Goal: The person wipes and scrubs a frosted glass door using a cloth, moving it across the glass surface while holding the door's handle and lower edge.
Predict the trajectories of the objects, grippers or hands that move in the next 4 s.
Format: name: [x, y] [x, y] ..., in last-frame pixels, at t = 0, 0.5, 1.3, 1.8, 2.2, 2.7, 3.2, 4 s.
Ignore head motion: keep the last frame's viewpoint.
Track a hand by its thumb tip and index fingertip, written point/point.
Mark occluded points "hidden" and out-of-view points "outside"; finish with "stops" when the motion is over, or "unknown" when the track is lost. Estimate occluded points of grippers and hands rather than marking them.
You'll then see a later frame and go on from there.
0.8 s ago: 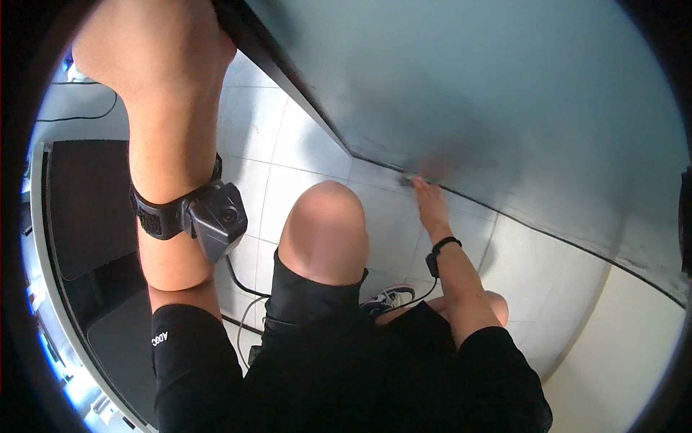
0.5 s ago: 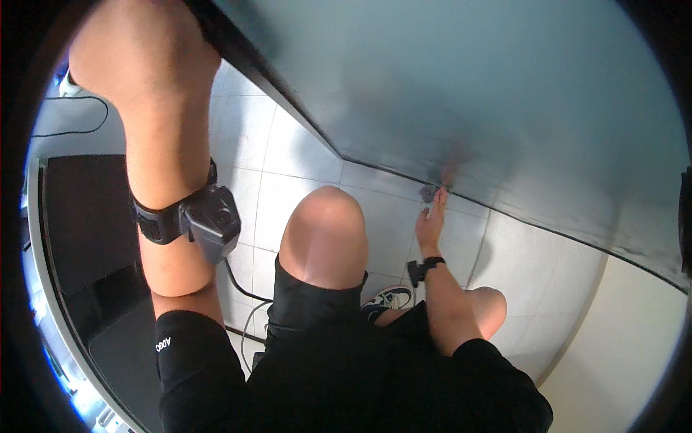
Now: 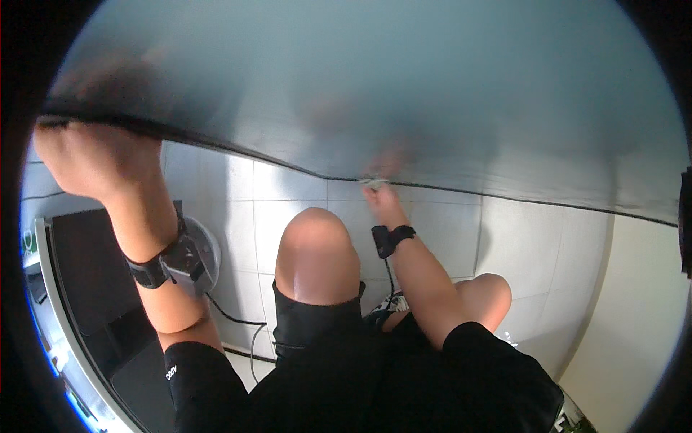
small gray cloth: [374, 183] [406, 185] [330, 182] [422, 190] [431, 187] [500, 187] [441, 161] [414, 191]
left hand: [65, 104]/[86, 70] [64, 95]/[87, 77] [78, 67]/[80, 64] unknown
right hand: [371, 189]/[371, 187] [399, 181]/[397, 181] [333, 178]/[332, 183] [419, 191]/[419, 192] [436, 190]/[434, 190] [504, 192]/[514, 192] [457, 170]/[457, 173] [419, 186]/[418, 188]

